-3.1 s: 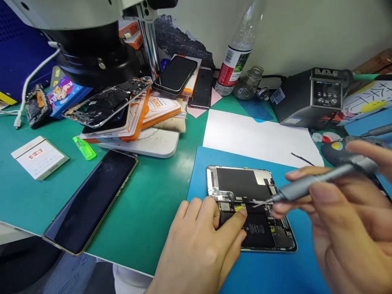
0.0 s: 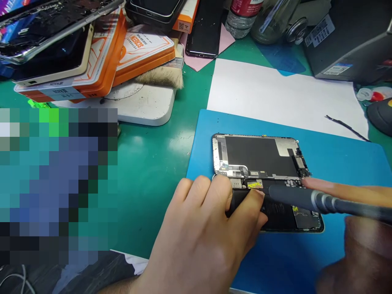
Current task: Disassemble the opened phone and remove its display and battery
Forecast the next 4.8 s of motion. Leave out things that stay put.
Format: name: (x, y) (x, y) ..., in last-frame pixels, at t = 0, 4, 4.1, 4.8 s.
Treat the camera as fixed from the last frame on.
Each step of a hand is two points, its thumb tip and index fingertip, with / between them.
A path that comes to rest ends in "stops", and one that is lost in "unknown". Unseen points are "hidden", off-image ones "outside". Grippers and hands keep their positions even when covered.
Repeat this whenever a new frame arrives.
opened smartphone with attached display: (266, 183) (278, 186) (273, 185) (283, 192)
gray precision screwdriver: hidden hidden (337, 178) outside
left hand: (257, 210)/(260, 189) (262, 195)/(263, 179) (259, 193)/(268, 186) (232, 180)/(229, 154)

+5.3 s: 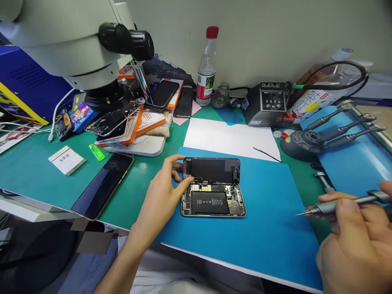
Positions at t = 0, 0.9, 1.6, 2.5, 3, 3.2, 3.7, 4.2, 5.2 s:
opened smartphone with attached display: (213, 190) (215, 197) (220, 211) (220, 213) (219, 214) (218, 216) (217, 212) (217, 215) (221, 217)
gray precision screwdriver: (277, 194) (290, 199) stops
round dark gray screwdriver stand: (301, 145) (301, 145) (301, 145) (307, 143) (304, 137) (303, 135) (319, 140) (311, 139) (296, 139)
left hand: (189, 176)/(183, 158) (192, 181)/(195, 176) (195, 191)/(198, 188) (194, 192)/(200, 189) (193, 191)/(199, 188) (192, 192)/(198, 189) (193, 191)/(198, 187) (193, 194)/(195, 188) (196, 193)/(200, 185)

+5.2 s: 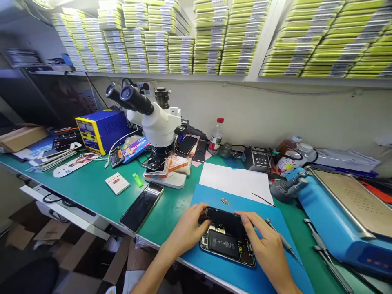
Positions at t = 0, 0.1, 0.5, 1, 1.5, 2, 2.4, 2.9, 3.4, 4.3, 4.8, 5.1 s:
small clear glass jar: (225, 150) (225, 150) (225, 150) (225, 167) (224, 194) (221, 209) (223, 210) (223, 210) (223, 210) (223, 213) (225, 213) (231, 213)
left hand: (209, 220)/(212, 215) (209, 220)/(211, 216) (208, 220)/(212, 217) (206, 220)/(212, 219) (205, 218)/(212, 217) (205, 222)/(212, 222) (206, 223)/(212, 217) (209, 223)/(209, 210) (196, 207)/(200, 202) (211, 259)/(210, 211) (205, 225)/(212, 222) (204, 223)/(207, 207)
right hand: (242, 217)/(232, 213) (243, 218)/(234, 212) (229, 154)/(233, 150) unknown

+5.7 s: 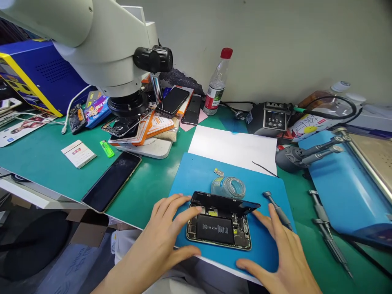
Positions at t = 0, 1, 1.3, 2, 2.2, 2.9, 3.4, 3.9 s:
opened smartphone with attached display: (219, 222) (228, 217) stops
gray precision screwdriver: (279, 212) (279, 212) (279, 212) (279, 212) (278, 209) (299, 221) (301, 218) hidden
small metal connector bracket: (219, 172) (219, 172) (219, 172) (209, 156) (197, 160) (241, 233) (253, 228) hidden
left hand: (194, 243)/(199, 208) (204, 232)/(210, 202) (195, 177)/(194, 176) (206, 156)/(209, 156) (194, 163)/(199, 162) (235, 229)/(231, 226) (247, 223)/(249, 222) (217, 220)/(223, 210)
right hand: (242, 250)/(270, 205) (250, 242)/(269, 201) (294, 222)/(293, 196) (296, 216)/(293, 201) (271, 204)/(275, 191) (300, 225)/(295, 214) (310, 226)/(299, 213) unknown

